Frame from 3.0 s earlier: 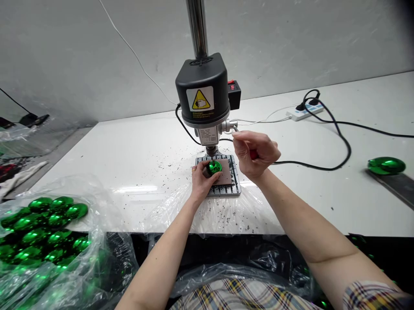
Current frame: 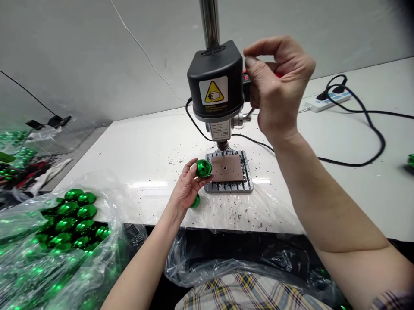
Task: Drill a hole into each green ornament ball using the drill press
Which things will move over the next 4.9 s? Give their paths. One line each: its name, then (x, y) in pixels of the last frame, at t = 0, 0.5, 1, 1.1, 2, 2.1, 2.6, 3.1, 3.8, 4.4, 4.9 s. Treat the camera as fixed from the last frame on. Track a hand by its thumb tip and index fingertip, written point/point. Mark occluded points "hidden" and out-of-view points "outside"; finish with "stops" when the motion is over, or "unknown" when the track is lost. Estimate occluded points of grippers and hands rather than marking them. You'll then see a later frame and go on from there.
drill press feed lever with red knob: (260, 98) (260, 97) (261, 97) (261, 97) (270, 135) (268, 139) (267, 147) (261, 98) (259, 98) (262, 95) (262, 94)
shiny green ornament ball: (203, 169) (219, 160) (226, 163) (226, 163) (225, 163) (225, 163) (225, 164) (224, 165) hidden hidden hidden
shiny green ornament ball: (194, 201) (194, 201) (194, 201) (194, 201) (194, 201) (194, 201) (194, 201) (194, 201) (194, 201) (211, 163) (222, 162)
left hand: (199, 163)/(196, 158) (221, 162)/(216, 155) (230, 169)/(223, 158) (231, 169)/(223, 157) (231, 169)/(222, 159) (231, 169)/(222, 159) (231, 169)/(222, 159) (229, 169)/(220, 160) (210, 211)/(211, 202) (212, 164)/(207, 154) (227, 169)/(219, 157)
right hand: (248, 63)/(246, 57) (247, 57)/(245, 58) (248, 58)/(243, 58) (247, 59)/(243, 59) (251, 121)/(252, 111) (249, 125)/(253, 116) (248, 134)/(248, 130) (245, 57)/(246, 51) (247, 55)/(243, 56) (241, 42)/(243, 52) (257, 28)/(239, 52)

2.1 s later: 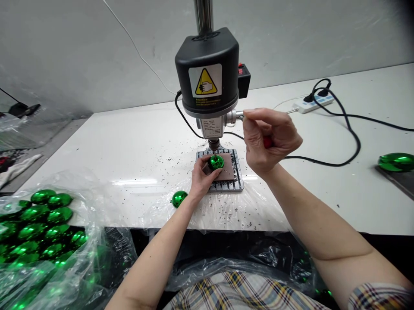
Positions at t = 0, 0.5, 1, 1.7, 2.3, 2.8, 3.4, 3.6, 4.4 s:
drill press feed lever with red knob: (264, 140) (262, 148) (257, 95) (254, 95) (257, 92) (258, 91) (270, 90) (271, 107) (269, 136)
shiny green ornament ball: (180, 199) (180, 199) (180, 199) (180, 199) (201, 163) (213, 161) stops
left hand: (222, 169)/(213, 159) (222, 168)/(213, 158) (220, 169)/(210, 159) (200, 213)/(201, 204) (202, 163)/(197, 153) (218, 168)/(210, 156) (223, 169)/(212, 157) stops
right hand: (243, 124)/(250, 114) (242, 133)/(243, 129) (241, 47)/(242, 39) (243, 45)/(239, 44) (238, 27)/(239, 41) (258, 8)/(235, 41) (242, 60)/(242, 60) (248, 79)/(244, 78) (247, 117)/(246, 110)

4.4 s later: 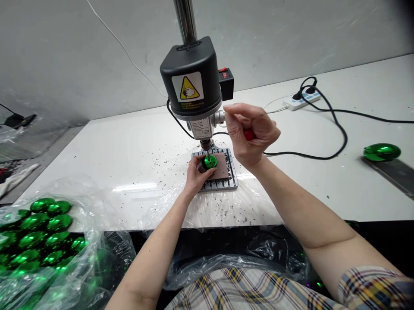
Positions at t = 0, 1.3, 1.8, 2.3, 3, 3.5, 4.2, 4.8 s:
drill press feed lever with red knob: (247, 134) hidden hidden hidden (234, 99) (237, 95) (237, 94) (248, 109)
shiny green ornament ball: hidden hidden hidden (60, 232) (162, 166) (192, 164) (210, 162) (210, 163)
left hand: (216, 168)/(206, 157) (93, 233)/(93, 230) (96, 248)/(95, 237) (75, 236)/(70, 221) (170, 163)/(163, 158) (193, 163)/(190, 159) (218, 169)/(207, 156) (219, 169)/(207, 157)

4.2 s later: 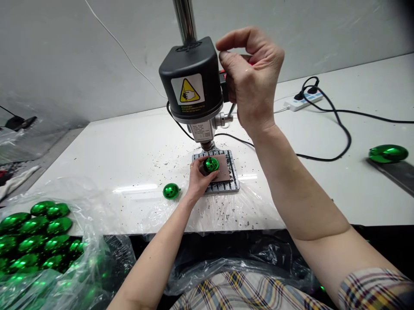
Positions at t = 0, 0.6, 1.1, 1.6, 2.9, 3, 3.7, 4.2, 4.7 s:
drill press feed lever with red knob: (239, 96) (251, 112) (249, 137) (251, 133) (239, 100) (238, 99) stops
shiny green ornament ball: (171, 191) (171, 191) (171, 191) (171, 191) (187, 175) (193, 169) (207, 162) (206, 163) (212, 164)
left hand: (219, 172)/(208, 158) (220, 171)/(208, 159) (220, 171)/(208, 159) (220, 171)/(208, 159) (192, 179)/(182, 167) (197, 172)/(191, 163) (209, 170)/(203, 157) (211, 170)/(201, 157) (218, 170)/(209, 158)
right hand: (216, 31)/(215, 53) (233, 81)/(226, 81) (234, 119)/(233, 111) (233, 112)/(232, 105) (222, 49)/(218, 55) (221, 46)/(218, 55) (224, 27)/(215, 53) (223, 30)/(216, 53) (223, 34)/(213, 52)

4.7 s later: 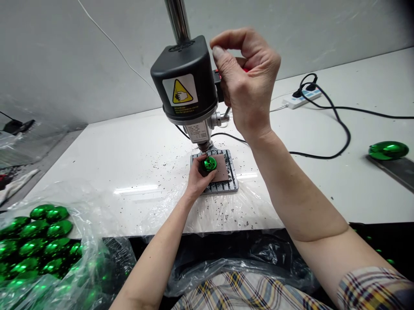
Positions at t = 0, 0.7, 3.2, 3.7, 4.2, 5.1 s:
drill press feed lever with red knob: (234, 96) (245, 104) hidden hidden (228, 104) (230, 103)
left hand: (216, 170)/(207, 158) (218, 170)/(206, 160) (94, 249)/(86, 242) (83, 222)/(66, 221) unknown
right hand: (213, 32)/(206, 52) (219, 76)/(217, 77) unknown

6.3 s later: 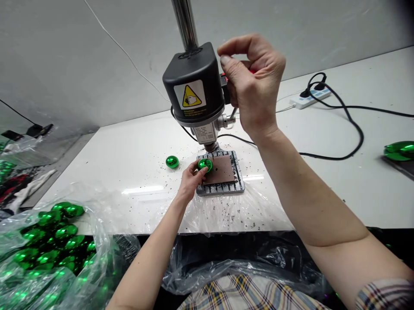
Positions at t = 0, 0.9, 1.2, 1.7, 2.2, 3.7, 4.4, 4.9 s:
drill press feed lever with red knob: (241, 98) (240, 100) (251, 102) (241, 101) (245, 94) (241, 101) stops
shiny green ornament ball: (205, 165) (215, 166) (215, 165) (211, 163) (216, 165) (213, 170) hidden hidden
shiny green ornament ball: (172, 162) (172, 162) (172, 162) (172, 162) (172, 162) (172, 162) (172, 162) (189, 163)
left hand: (208, 167)/(204, 161) (223, 172)/(213, 160) (222, 172)/(213, 158) (215, 167)/(209, 157) (223, 172)/(213, 158) (220, 177)/(209, 165) (177, 166)/(167, 159) (184, 159)/(188, 159)
right hand: (217, 44)/(218, 58) (218, 54)/(218, 62) (222, 76)/(223, 77) (216, 57)/(217, 64) (216, 67)/(218, 66) (220, 55)/(221, 53) (219, 60)/(217, 60) (215, 45)/(216, 60)

